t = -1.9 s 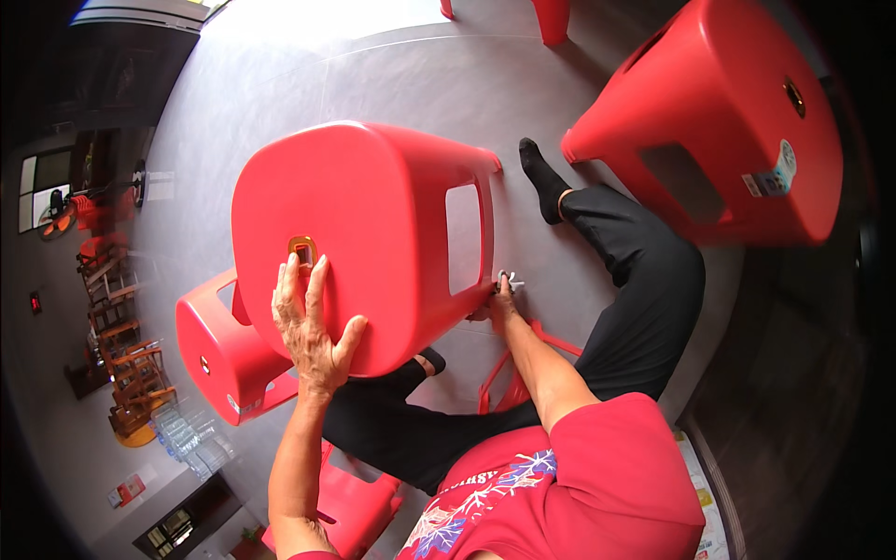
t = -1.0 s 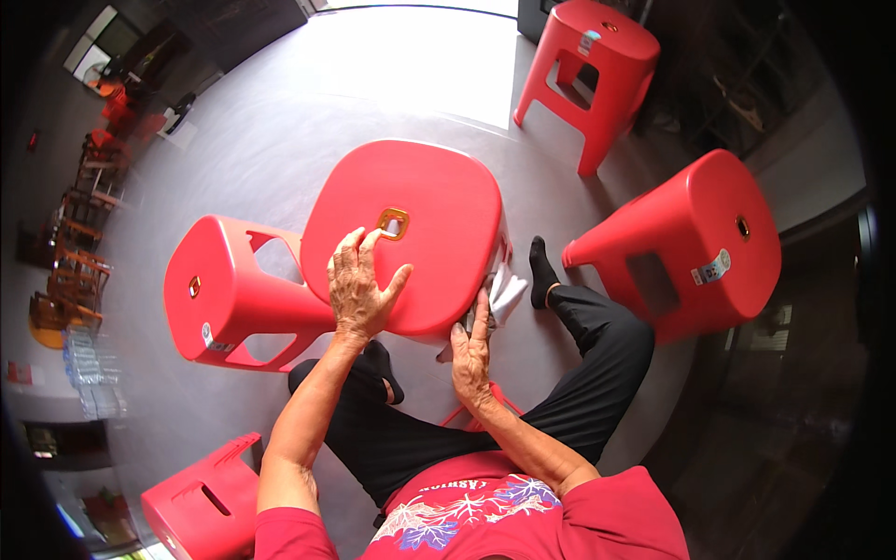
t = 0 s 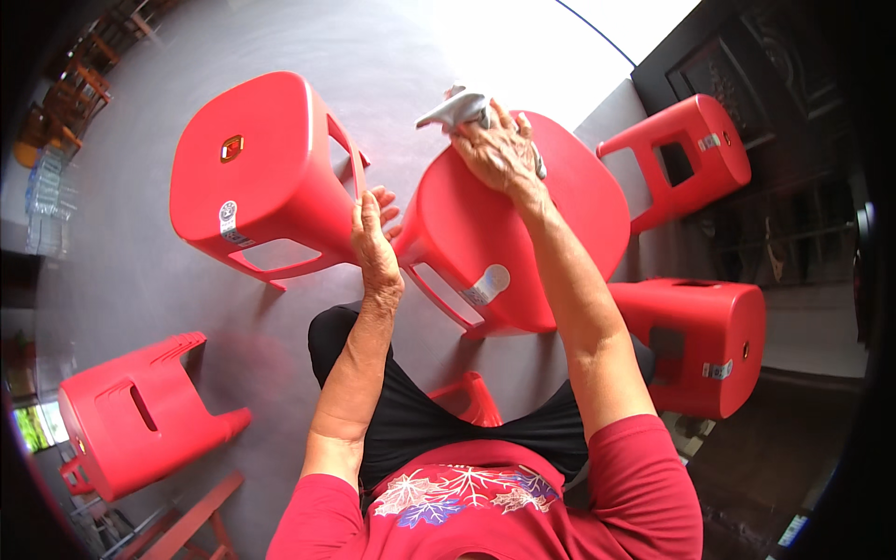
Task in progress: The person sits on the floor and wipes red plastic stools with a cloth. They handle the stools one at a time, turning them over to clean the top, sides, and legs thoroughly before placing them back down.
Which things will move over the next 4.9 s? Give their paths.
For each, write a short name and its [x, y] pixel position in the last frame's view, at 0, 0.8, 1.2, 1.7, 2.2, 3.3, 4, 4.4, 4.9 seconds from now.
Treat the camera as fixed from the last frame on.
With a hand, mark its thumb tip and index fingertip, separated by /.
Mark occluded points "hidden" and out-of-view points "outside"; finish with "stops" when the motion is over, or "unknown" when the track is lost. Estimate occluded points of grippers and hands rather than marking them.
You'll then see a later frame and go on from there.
red plastic stool: [515, 231] [524, 215] [514, 229] [504, 218] [505, 222] [573, 187] [764, 357] [778, 360] [757, 342]
grey and white cloth: [469, 115] [462, 235] [527, 123] [616, 213] [591, 293] [604, 344] [760, 509] [760, 472] [753, 438]
left hand: [360, 196]/[381, 190] [409, 205]/[410, 199] [430, 213]/[411, 200] [424, 216]/[405, 188] [408, 199]/[419, 188] [397, 253]/[427, 240] [705, 260]/[709, 281] [785, 244]/[786, 260] [776, 272]/[770, 274]
right hand: [453, 139]/[454, 127] [462, 284]/[462, 266] [512, 158]/[510, 125] [580, 233]/[608, 202] [575, 286]/[567, 275] [496, 422]/[630, 336] [742, 502]/[771, 512] [755, 466]/[766, 463] [757, 435]/[757, 427]

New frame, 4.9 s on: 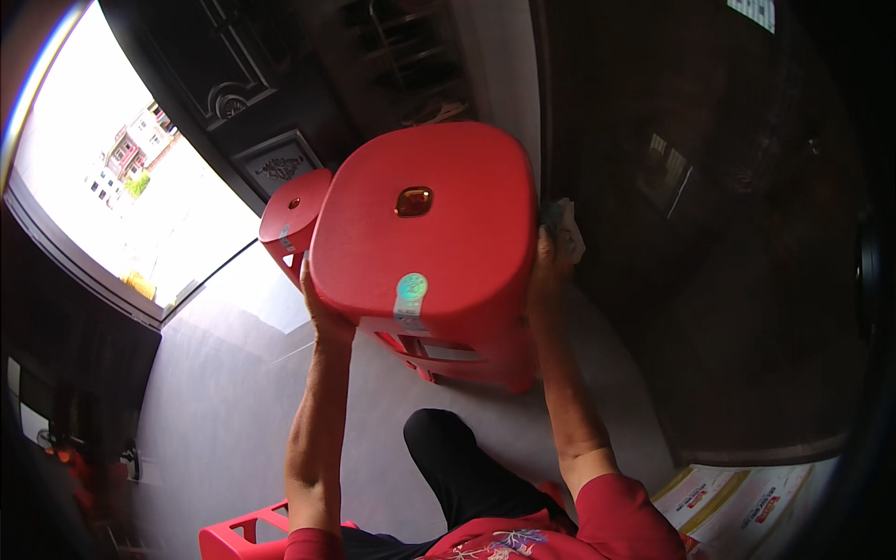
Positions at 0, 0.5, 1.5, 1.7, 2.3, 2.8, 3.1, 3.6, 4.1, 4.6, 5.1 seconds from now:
red plastic stool: [427, 245] [459, 264] [464, 289] stops
red plastic stool: [249, 536] [249, 536] [249, 536] [249, 536] outside [285, 523] [314, 506] [321, 505] stops
grey and white cloth: [561, 231] [562, 248] [428, 261] [409, 302] [338, 441] [304, 488] [333, 514] [279, 461] [277, 515] [320, 529] [260, 483]
left hand: [316, 260]/[343, 242] [346, 276]/[374, 271] [302, 425]/[324, 422] [275, 545]/[294, 539] [258, 531]/[276, 527] [347, 523]/[354, 512] [364, 559]/outside [305, 528]/[288, 530] [284, 538]/[285, 533] [285, 544]/[287, 532] [289, 542]/[280, 542]
right hand: [550, 232]/[550, 218] [548, 255]/[565, 235] [432, 288]/[427, 266] [402, 312]/[402, 294] [342, 446]/[331, 436] [339, 522]/[308, 506] [367, 538]/[345, 522] [299, 484]/[275, 467] [302, 534]/[287, 525] [348, 553]/[338, 543] [265, 504]/[262, 492]

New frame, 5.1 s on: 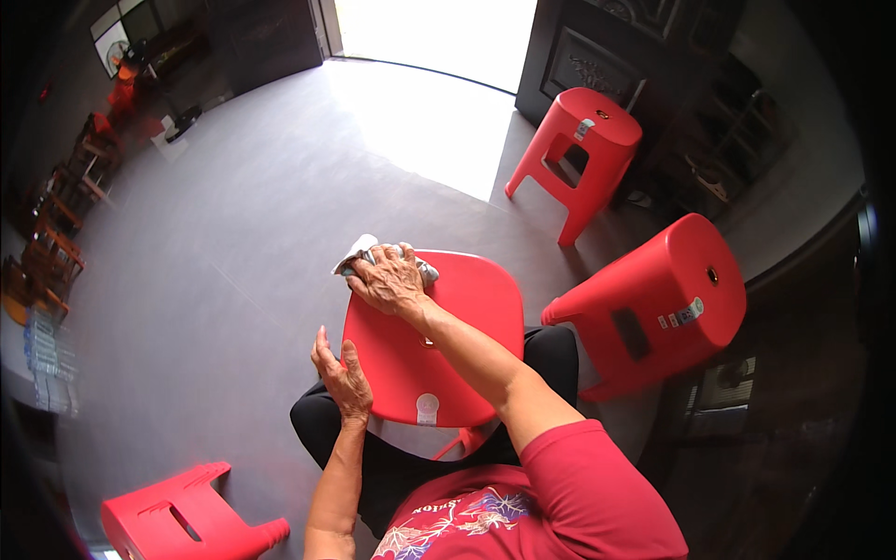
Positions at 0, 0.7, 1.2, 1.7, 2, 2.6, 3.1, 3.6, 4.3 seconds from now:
grey and white cloth: [371, 259] [415, 344] [464, 250] [479, 265] [472, 287] [496, 292] [492, 285] [504, 267] [399, 272]
left hand: [349, 342]/[322, 329] [363, 345]/[334, 322] [388, 341]/[377, 304] [398, 352]/[381, 305] [413, 364]/[404, 309] [416, 383]/[401, 330] [422, 380]/[405, 329] [425, 362]/[419, 311] [453, 346]/[415, 290]
right hand: [353, 280]/[357, 266] [421, 388]/[415, 363] [467, 282]/[472, 260] [475, 303]/[475, 276] [483, 285]/[475, 270] [476, 293]/[471, 279] [477, 288]/[471, 272] [484, 284]/[475, 260] [407, 314]/[392, 286]

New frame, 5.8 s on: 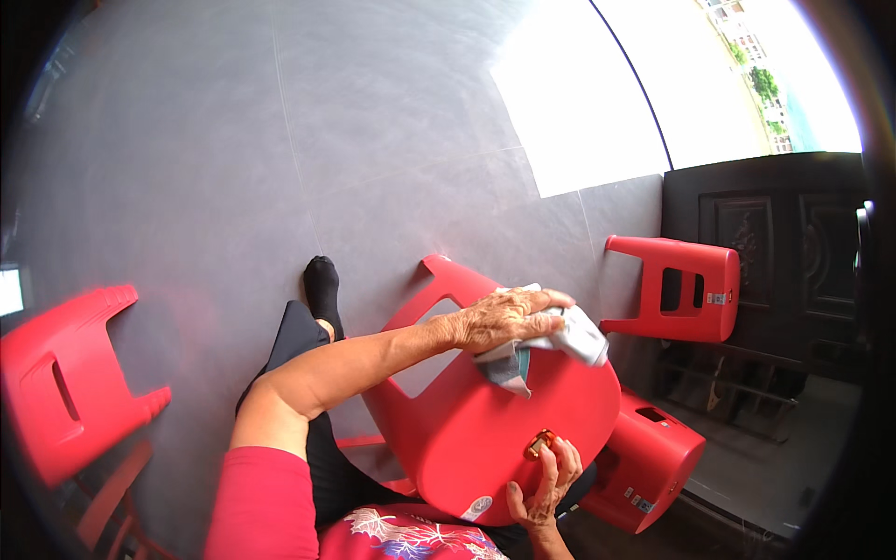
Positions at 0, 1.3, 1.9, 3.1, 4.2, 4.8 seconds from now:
red plastic stool: [497, 399] [488, 402] [485, 414] [482, 407] [528, 437] [499, 413]
grey and white cloth: [546, 340] [415, 313] [426, 417] [366, 342] [477, 447] [588, 369]
left hand: [563, 323]/[566, 313] [412, 327]/[415, 299] [426, 432]/[430, 394] [361, 334]/[373, 341] [494, 435]/[500, 409] [504, 277]/[486, 271]
right hand: [510, 481]/[545, 449] [513, 471]/[541, 439] [521, 460]/[544, 430] [518, 464]/[547, 433] [472, 475]/[490, 450] [590, 394]/[583, 375]

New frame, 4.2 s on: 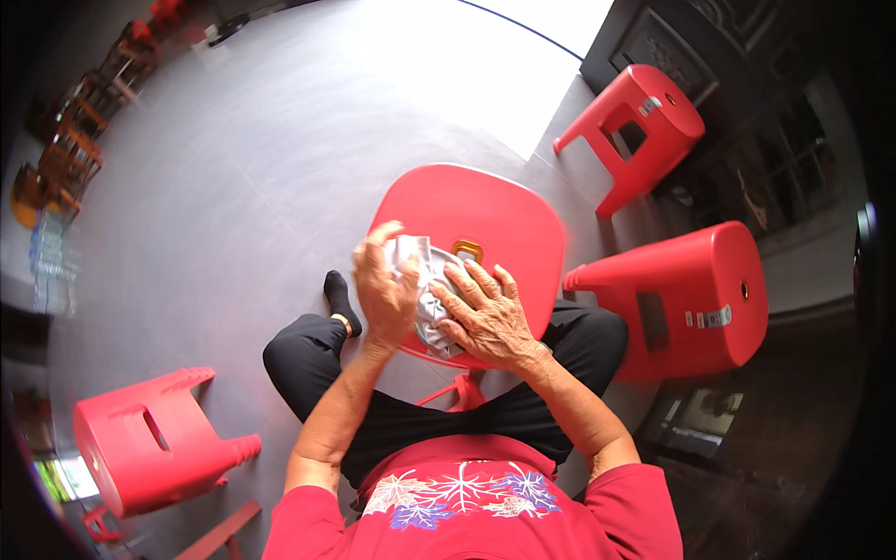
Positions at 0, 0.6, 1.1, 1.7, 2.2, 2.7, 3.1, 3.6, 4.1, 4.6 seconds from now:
red plastic stool: [469, 263] [453, 270] [474, 234] [440, 272] [434, 298] [438, 289] [441, 283] [436, 276] stops
grey and white cloth: [427, 287] [539, 216] [564, 218] [517, 288] [520, 189] [548, 234] [435, 245] [451, 123] [453, 152] [403, 304]
left hand: [411, 254]/[396, 228] [391, 176]/[401, 191] [341, 182]/[376, 195] [354, 294]/[372, 297] [358, 323]/[373, 341] [394, 318]/[385, 334] [419, 318]/[405, 328] [427, 316]/[407, 331] [412, 299]/[415, 318] [389, 303]/[426, 313]
right hand: [446, 322]/[442, 288] [553, 232]/[545, 227] [588, 244]/[566, 216] [527, 302]/[535, 286] [525, 190]/[526, 186] [541, 237]/[543, 235] [440, 286]/[446, 263] [452, 146]/[464, 127] [453, 194]/[456, 168] [423, 342]/[415, 323]

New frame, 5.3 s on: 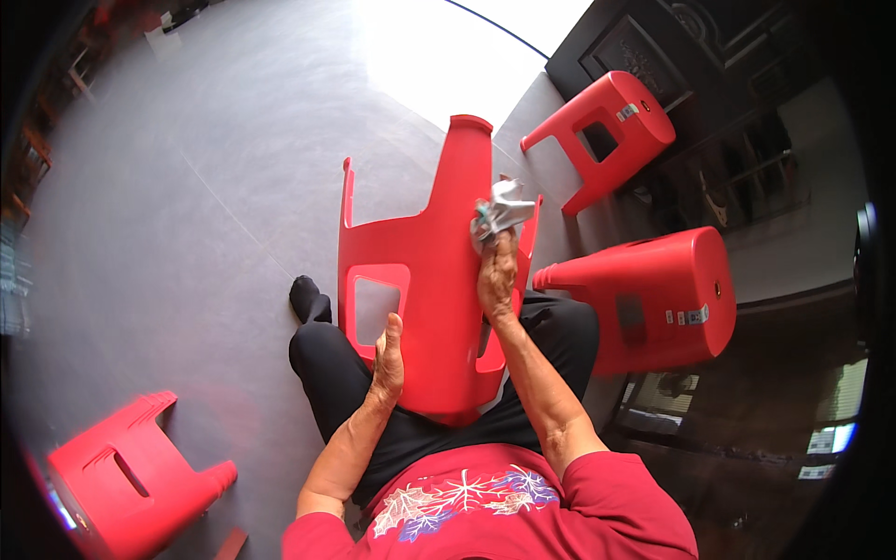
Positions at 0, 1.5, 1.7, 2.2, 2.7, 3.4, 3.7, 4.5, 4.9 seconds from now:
red plastic stool: [437, 287] [418, 281] [423, 279] [447, 285] [425, 295] [413, 292] [407, 295] [413, 286] [411, 279]
grey and white cloth: [500, 214] [508, 261] [510, 253] [466, 273] [467, 238] [415, 253] [391, 144] [447, 374] [452, 343]
left hand: [388, 317]/[414, 320] [338, 314]/[358, 307] [337, 316]/[350, 305] [400, 330]/[399, 312] [394, 321]/[400, 335] [383, 315]/[397, 318] [388, 314]/[401, 320] [358, 303]/[372, 300] [344, 300]/[357, 292]
right hand: [492, 242]/[493, 223] [505, 264]/[504, 253] [505, 256]/[506, 243] [446, 299]/[461, 283] [450, 256]/[474, 240] [409, 299]/[412, 271] [379, 172]/[385, 146] [459, 398]/[459, 382] [446, 361]/[461, 341]

